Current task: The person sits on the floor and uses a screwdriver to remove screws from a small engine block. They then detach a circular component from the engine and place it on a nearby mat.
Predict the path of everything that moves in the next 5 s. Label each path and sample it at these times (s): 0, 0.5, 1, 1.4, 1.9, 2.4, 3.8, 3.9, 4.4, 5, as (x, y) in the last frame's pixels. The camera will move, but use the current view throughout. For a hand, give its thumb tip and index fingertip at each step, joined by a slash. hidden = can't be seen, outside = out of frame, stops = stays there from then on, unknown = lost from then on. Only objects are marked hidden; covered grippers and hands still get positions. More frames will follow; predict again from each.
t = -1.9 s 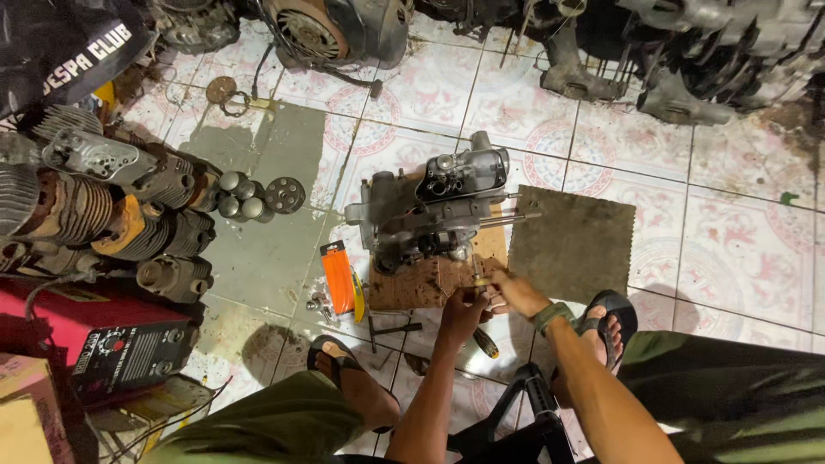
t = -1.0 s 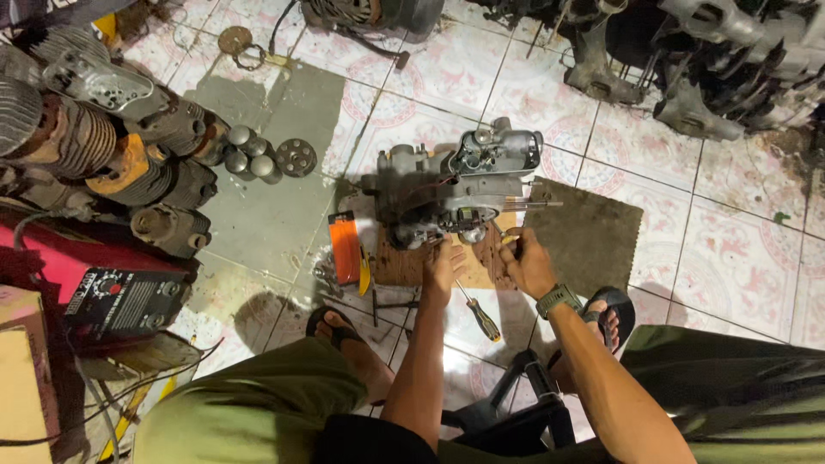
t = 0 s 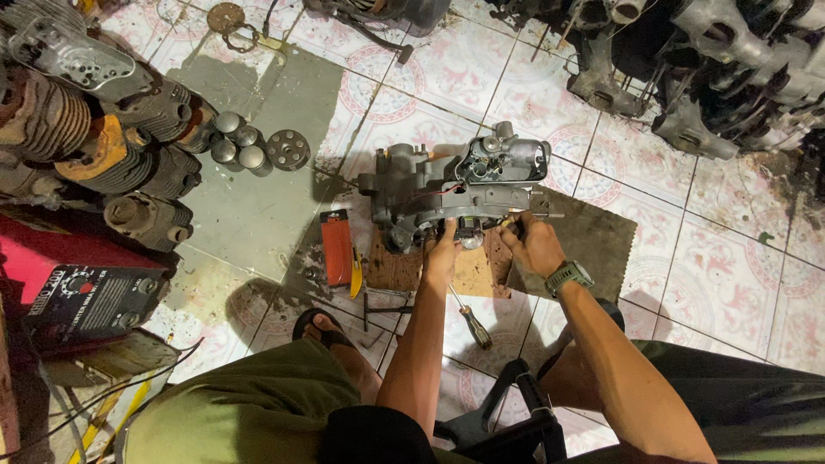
stubby yellow screwdriver: (507, 223) (507, 223) (508, 221) (494, 239) hidden hidden hidden (502, 316) stops
long black-handled screwdriver: (472, 324) (472, 324) (472, 324) (472, 324) (472, 324) (472, 324) (481, 297) (493, 289) (546, 269) (538, 251)
right hand: (503, 234)/(513, 228) (505, 237)/(511, 229) (502, 234)/(509, 226) (478, 260)/(490, 251) (459, 233)/(473, 229) (453, 229)/(474, 228) (483, 323)/(496, 300) (506, 307)/(516, 285) (554, 293)/(556, 269) (543, 266)/(548, 250)

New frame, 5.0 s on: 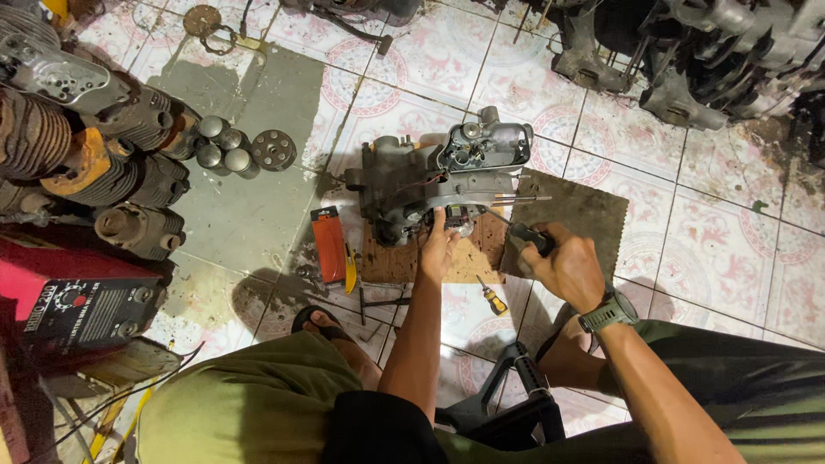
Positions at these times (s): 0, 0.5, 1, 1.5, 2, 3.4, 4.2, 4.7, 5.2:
long black-handled screwdriver: (525, 233) (524, 231) (527, 230) (472, 243) (450, 235) (488, 292) (463, 311) stops
round stator plate with wires: (456, 217) (456, 217) (456, 217) (456, 217) (456, 217) (453, 224) (447, 227) (453, 233) (461, 235)
left hand: (441, 204)/(442, 216) (444, 207)/(446, 217) (441, 206)/(445, 211) (438, 206)/(435, 214) (444, 210)/(441, 211) (444, 219)/(437, 221) (443, 221)/(434, 226) (448, 222)/(433, 228) (468, 223)/(443, 234)
right hand: (530, 248)/(534, 232) (528, 246)/(531, 231) (536, 247)/(538, 231) (468, 267)/(471, 247) (459, 263)/(453, 249) (491, 296)/(498, 286) (460, 281)/(480, 247) (456, 257)/(472, 212) (455, 249)/(477, 221)

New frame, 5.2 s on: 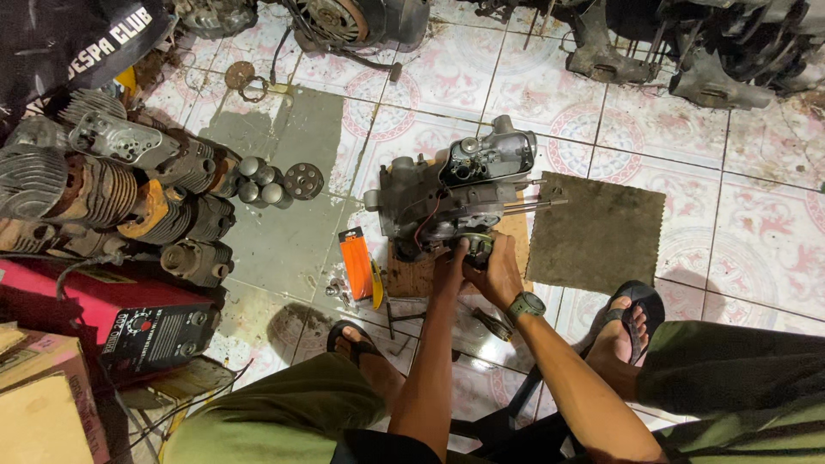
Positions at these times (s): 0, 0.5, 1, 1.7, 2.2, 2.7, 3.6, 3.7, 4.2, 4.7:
round stator plate with wires: (476, 249) (476, 252) (475, 263) (504, 304) (544, 332) (588, 327) (569, 270) (570, 267) (571, 262) (580, 267)
left hand: (473, 237)/(457, 249) (457, 228)/(453, 225) (463, 235)/(457, 236) (496, 287)/(488, 281) (520, 309)/(515, 306) (572, 304)/(562, 293) (540, 232)/(539, 228) (546, 234)/(543, 229) (544, 235)/(538, 234) (554, 234)/(549, 229)
right hand: (467, 263)/(487, 234) (465, 273)/(489, 238) (461, 283)/(485, 247) (512, 328)/(505, 283) (551, 360)/(545, 316) (596, 368)/(592, 313) (572, 295)/(568, 232) (575, 286)/(569, 224) (583, 279)/(574, 219) (590, 289)/(573, 219)

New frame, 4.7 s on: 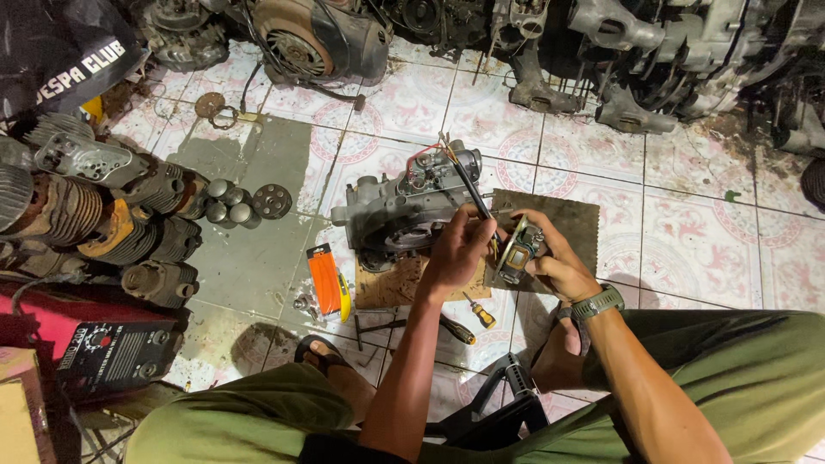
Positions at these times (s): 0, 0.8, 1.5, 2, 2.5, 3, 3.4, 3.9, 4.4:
round stator plate with wires: (520, 251) (517, 243) (517, 240) (523, 241) (504, 252) (500, 257) (488, 283) (497, 285) (496, 286)
left hand: (495, 223)/(492, 221) (493, 230)/(493, 227) (486, 235)/(484, 229) (471, 213)/(472, 183) (428, 203)/(441, 187) (415, 207)/(423, 198) (408, 218)/(420, 208) (441, 209)/(442, 205) (464, 211)/(461, 189)
right hand: (528, 270)/(512, 212) (527, 259)/(514, 201) (516, 261)/(531, 204) (513, 262)/(534, 211) (505, 275)/(513, 223) (503, 280)/(504, 226) (503, 302)/(483, 243) (508, 306)/(492, 255) (497, 308)/(495, 260)

